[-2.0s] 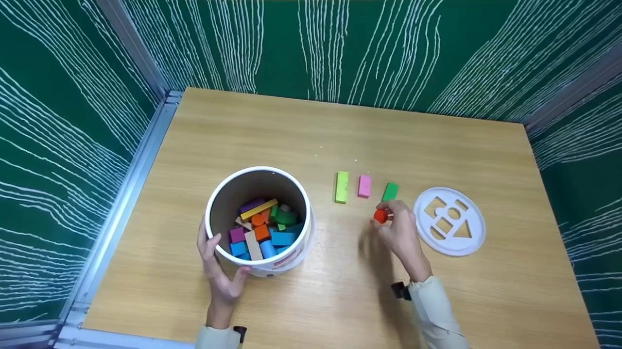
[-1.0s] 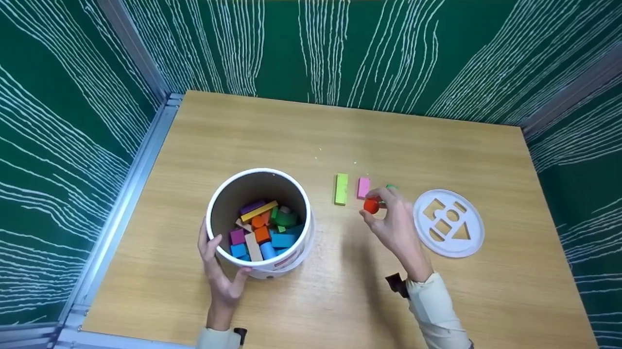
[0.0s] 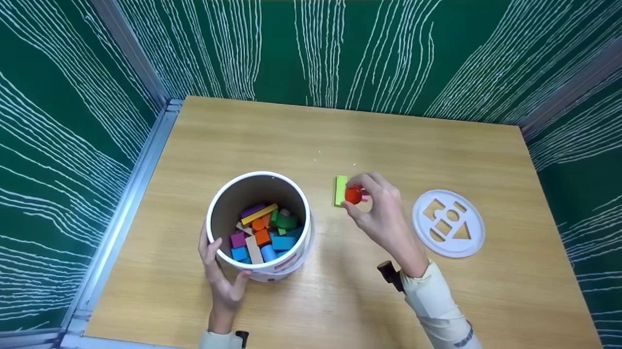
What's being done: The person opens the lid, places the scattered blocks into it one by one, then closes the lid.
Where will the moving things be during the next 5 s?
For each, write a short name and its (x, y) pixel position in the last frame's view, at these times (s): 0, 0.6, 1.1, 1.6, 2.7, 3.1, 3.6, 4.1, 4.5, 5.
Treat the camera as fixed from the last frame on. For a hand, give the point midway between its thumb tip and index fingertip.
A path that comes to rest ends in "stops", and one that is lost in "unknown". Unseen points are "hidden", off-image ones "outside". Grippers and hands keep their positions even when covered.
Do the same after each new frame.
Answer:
red cylinder block: (353, 195) (330, 199) (312, 203) (291, 213) (276, 249) stops
right hand: (356, 195) (334, 199) (315, 205) (295, 215) (280, 227) (302, 211) (332, 199) (343, 195) (345, 193) (348, 193)

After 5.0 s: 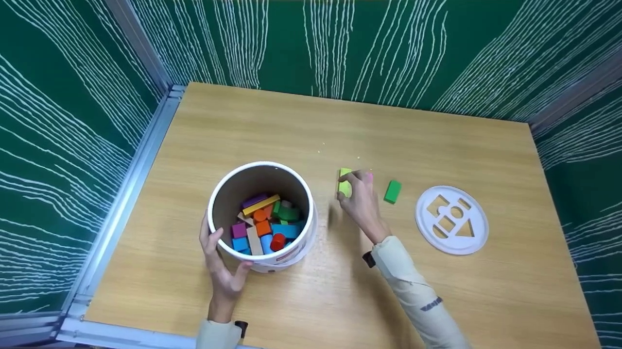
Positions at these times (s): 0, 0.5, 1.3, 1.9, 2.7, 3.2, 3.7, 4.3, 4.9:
right hand: (352, 186) (353, 188) (350, 196) (350, 202) (354, 202) (358, 204) (364, 206) (367, 206) (371, 202)

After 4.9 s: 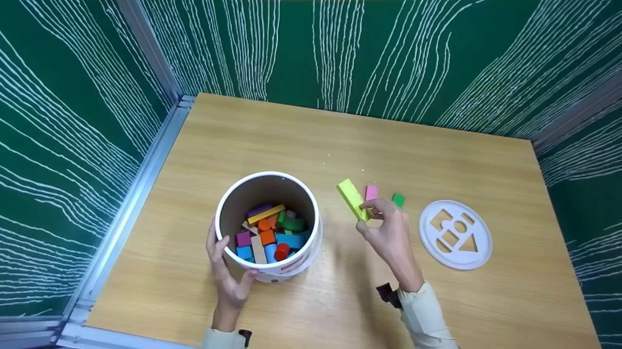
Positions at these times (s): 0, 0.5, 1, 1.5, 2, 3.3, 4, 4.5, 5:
long lime-green block: (354, 200) (350, 198) (340, 203) (320, 209) (304, 225) (274, 227) stops
right hand: (375, 214) (373, 213) (362, 219) (346, 223) (326, 228) (306, 228) (323, 219) (337, 210) (344, 206)

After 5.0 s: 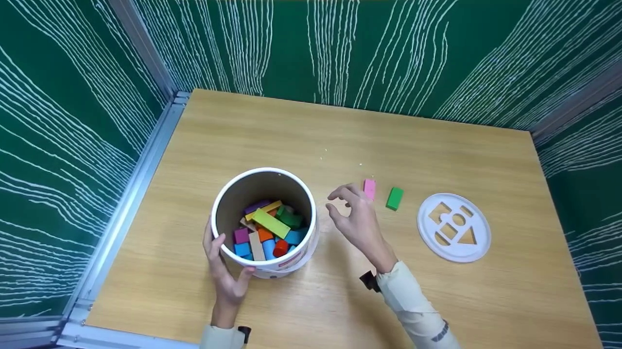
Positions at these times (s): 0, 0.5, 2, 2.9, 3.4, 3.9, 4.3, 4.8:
pink rectangular block: (369, 189) (369, 189) (370, 188) (366, 200) (362, 198) (364, 198) (362, 193) (351, 191)
right hand: (341, 201) (354, 196) (374, 199) (377, 206) (375, 201) (379, 198) (379, 193) (368, 192)

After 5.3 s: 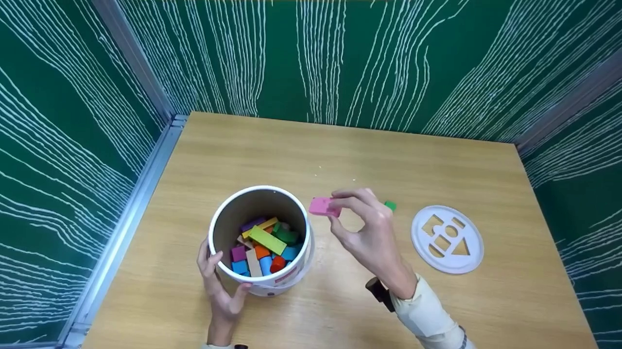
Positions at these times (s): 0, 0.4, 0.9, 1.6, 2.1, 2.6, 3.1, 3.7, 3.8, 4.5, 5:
pink rectangular block: (324, 207) (307, 214) (297, 223) (250, 262) stops
right hand: (340, 210) (320, 218) (307, 225) (303, 229) (320, 217) (348, 205) (364, 203) (384, 207) (388, 208) (394, 214) (397, 215)

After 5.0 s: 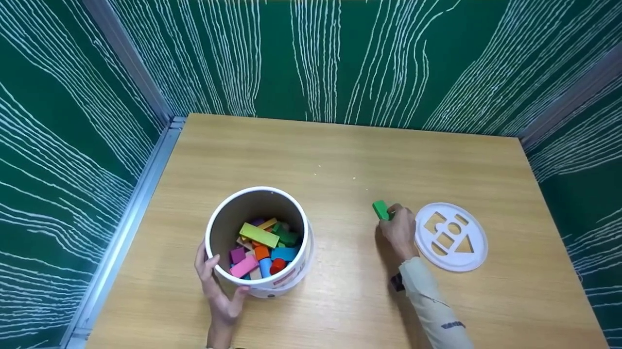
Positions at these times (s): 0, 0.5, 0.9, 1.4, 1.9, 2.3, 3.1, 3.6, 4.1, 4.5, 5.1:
green rectangular block: (381, 210) (378, 211) (376, 207) (364, 201) (350, 199) (329, 205) (290, 234) (276, 253) stops
right hand: (399, 213) (397, 210) (395, 205) (385, 200) (370, 198) (347, 205) (296, 233) (306, 234) (352, 225) (390, 228) (443, 244)

